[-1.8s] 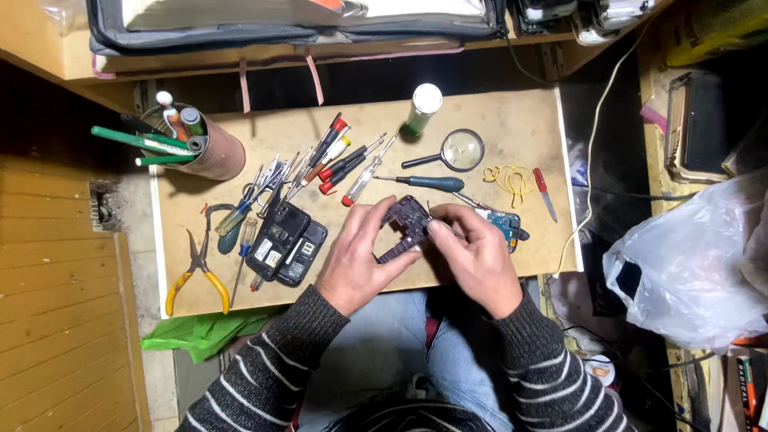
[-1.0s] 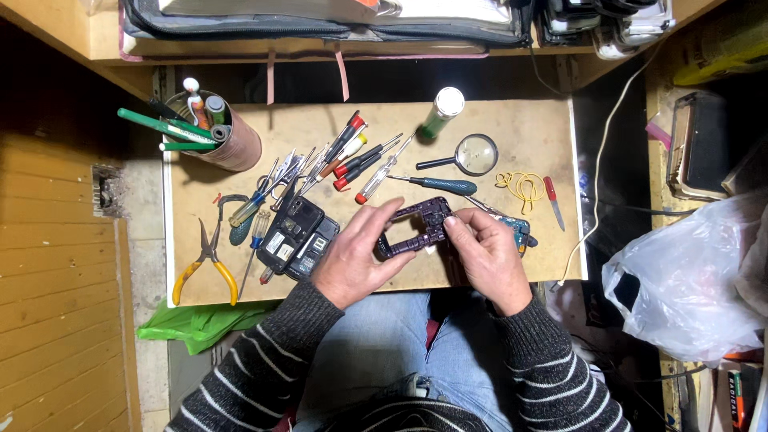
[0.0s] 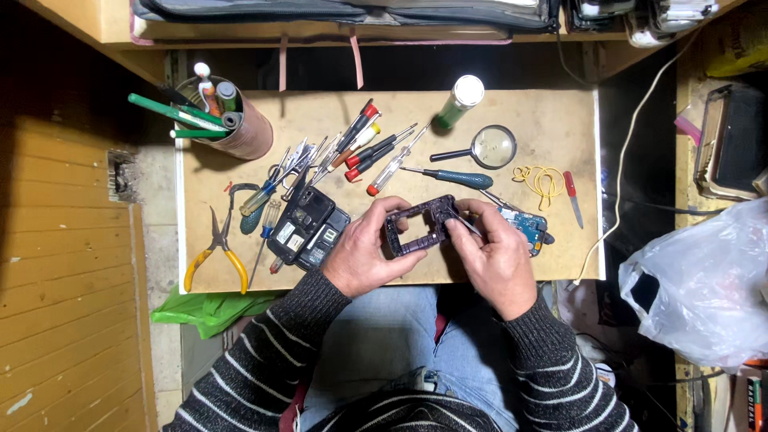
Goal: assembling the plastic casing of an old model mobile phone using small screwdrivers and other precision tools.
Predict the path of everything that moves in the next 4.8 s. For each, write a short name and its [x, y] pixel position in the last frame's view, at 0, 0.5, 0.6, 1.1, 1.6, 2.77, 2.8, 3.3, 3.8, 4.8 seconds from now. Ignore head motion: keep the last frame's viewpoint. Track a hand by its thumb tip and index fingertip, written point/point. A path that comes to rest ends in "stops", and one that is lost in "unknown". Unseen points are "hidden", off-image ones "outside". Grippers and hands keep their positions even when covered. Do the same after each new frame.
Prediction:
dark purple phone casing frame: [420, 226] [427, 230] [428, 229] [431, 223] [397, 234] [400, 233] [399, 233] [401, 234] [404, 236] [376, 225]
thin silver precision screwdriver: [467, 224] [450, 235] [452, 229] [458, 201] [451, 218] [444, 220] [444, 220] [444, 218] [444, 225] [416, 214]
left hand: [422, 256]/[407, 206] [425, 259]/[411, 198] [422, 257]/[410, 200] [409, 219]/[408, 199] [400, 208]/[400, 203] [403, 206]/[403, 210] [403, 206]/[403, 210] [404, 206]/[406, 206] [409, 211]/[410, 213] [370, 197]/[373, 189]
right hand: [451, 224]/[456, 207] [433, 236]/[429, 222] [428, 240]/[433, 211] [445, 231]/[458, 208] [453, 219]/[445, 208] [441, 218]/[434, 212] [441, 217]/[434, 212] [441, 215]/[433, 211] [437, 219]/[431, 214] [413, 214]/[416, 205]

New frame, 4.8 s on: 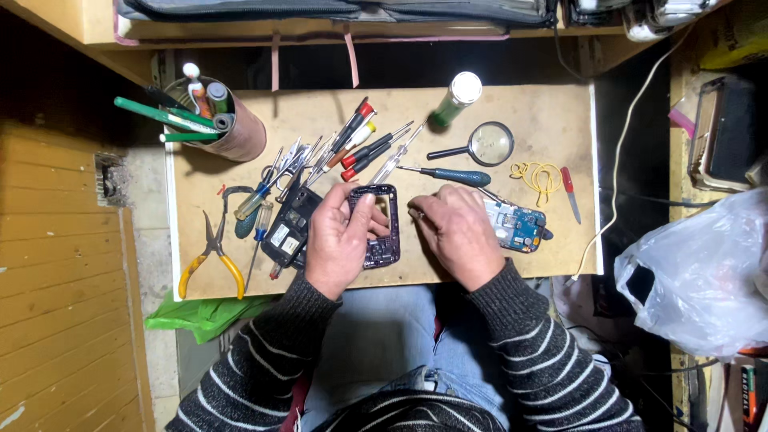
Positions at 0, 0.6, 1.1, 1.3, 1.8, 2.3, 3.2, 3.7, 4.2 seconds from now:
dark purple phone casing frame: [374, 226] [395, 232] [405, 231] [414, 220] [429, 214] [413, 228] stops
thin silver precision screwdriver: [414, 214] [512, 161] [518, 152] [529, 156] [491, 237] [484, 232] [454, 219] stops
left hand: [368, 198]/[370, 190] [390, 204]/[395, 196] [402, 203]/[405, 199] [400, 194]/[407, 189] [418, 210]/[419, 178] [406, 207]/[413, 202] [412, 211]/[417, 211] stops
right hand: [412, 214]/[415, 204] [508, 164]/[509, 159] [514, 151]/[509, 146] [525, 156]/[518, 147] [460, 226]/[454, 229] [476, 224]/[447, 234] [446, 210]/[439, 203] stops

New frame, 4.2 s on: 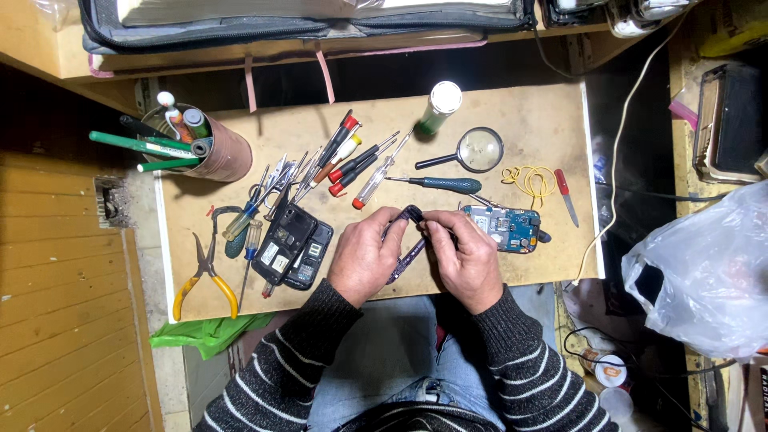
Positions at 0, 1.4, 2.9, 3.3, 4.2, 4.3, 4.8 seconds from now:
dark purple phone casing frame: [402, 244] [402, 241] [401, 246] [404, 247] [410, 232] stops
thin silver precision screwdriver: [439, 228] hidden hidden [425, 216] [459, 217] [460, 216] [466, 220]
left hand: [400, 220]/[407, 219] [403, 221]/[407, 219] [395, 225]/[406, 217] [406, 224]/[416, 224] [400, 240]/[412, 226] [401, 242]/[410, 223] [401, 234]/[404, 220]
right hand: [433, 221]/[424, 215] [428, 221]/[420, 210] [422, 217]/[418, 211] [419, 226]/[417, 217] [450, 218]/[447, 205] stops

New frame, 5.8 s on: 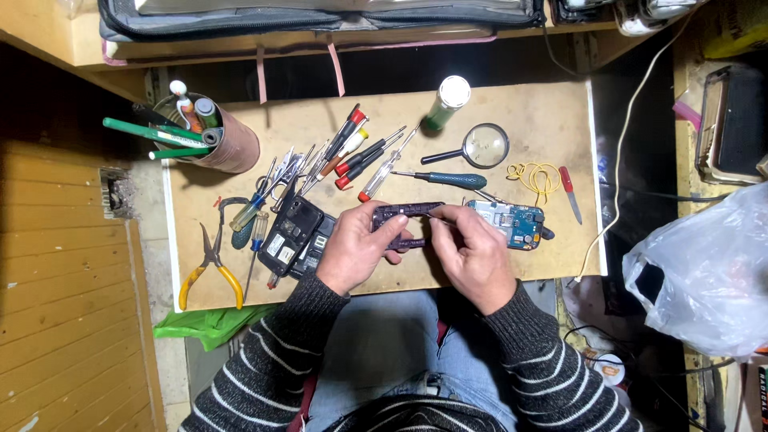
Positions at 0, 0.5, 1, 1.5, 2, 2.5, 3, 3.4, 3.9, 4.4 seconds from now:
thin silver precision screwdriver: [442, 221] [444, 209] [472, 221] [480, 222] [462, 225] [452, 231] [450, 229] [461, 227] [475, 225] [469, 217]
left hand: [406, 218]/[405, 218] [402, 217]/[409, 218] [405, 247]/[404, 199] [422, 265]/[418, 205] [423, 265]/[416, 211] [421, 262]/[414, 212] [422, 262]/[413, 213] [425, 262]/[413, 213] [412, 221]/[429, 203] [401, 214]/[425, 204]
right hand: [434, 221]/[430, 213] [438, 210]/[432, 199] [466, 220]/[459, 212] [474, 224]/[466, 216] [461, 225]/[455, 218] [445, 227]/[440, 222] [445, 226]/[440, 220] [440, 226]/[441, 220] [471, 231]/[467, 221] [463, 218]/[463, 214]

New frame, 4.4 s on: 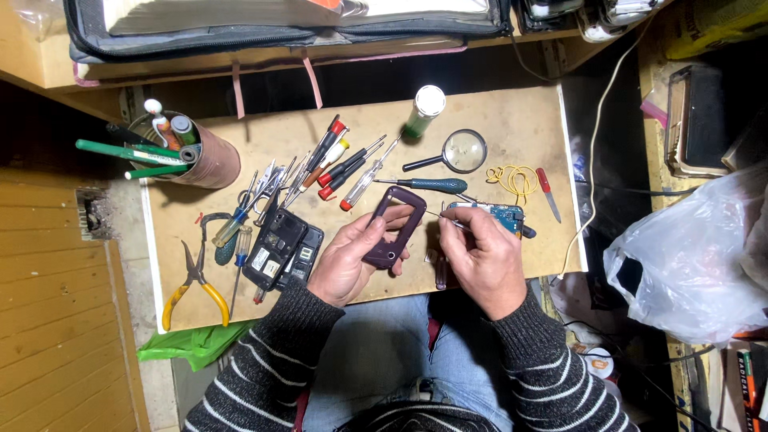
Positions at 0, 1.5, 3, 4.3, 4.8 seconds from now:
dark purple phone casing frame: [392, 228] [397, 230] [423, 258] [399, 245] [398, 250]
thin silver precision screwdriver: [450, 221] [444, 218] [473, 233] [432, 232] [435, 233]
left hand: [383, 220]/[407, 209] [395, 233]/[412, 213] [432, 288]/[445, 244] [396, 243]/[419, 227] [384, 235]/[414, 225]
right hand: [445, 221]/[444, 218] [439, 219]/[441, 211] [456, 233]/[450, 226] [438, 239]/[439, 242] [437, 236]/[442, 239]

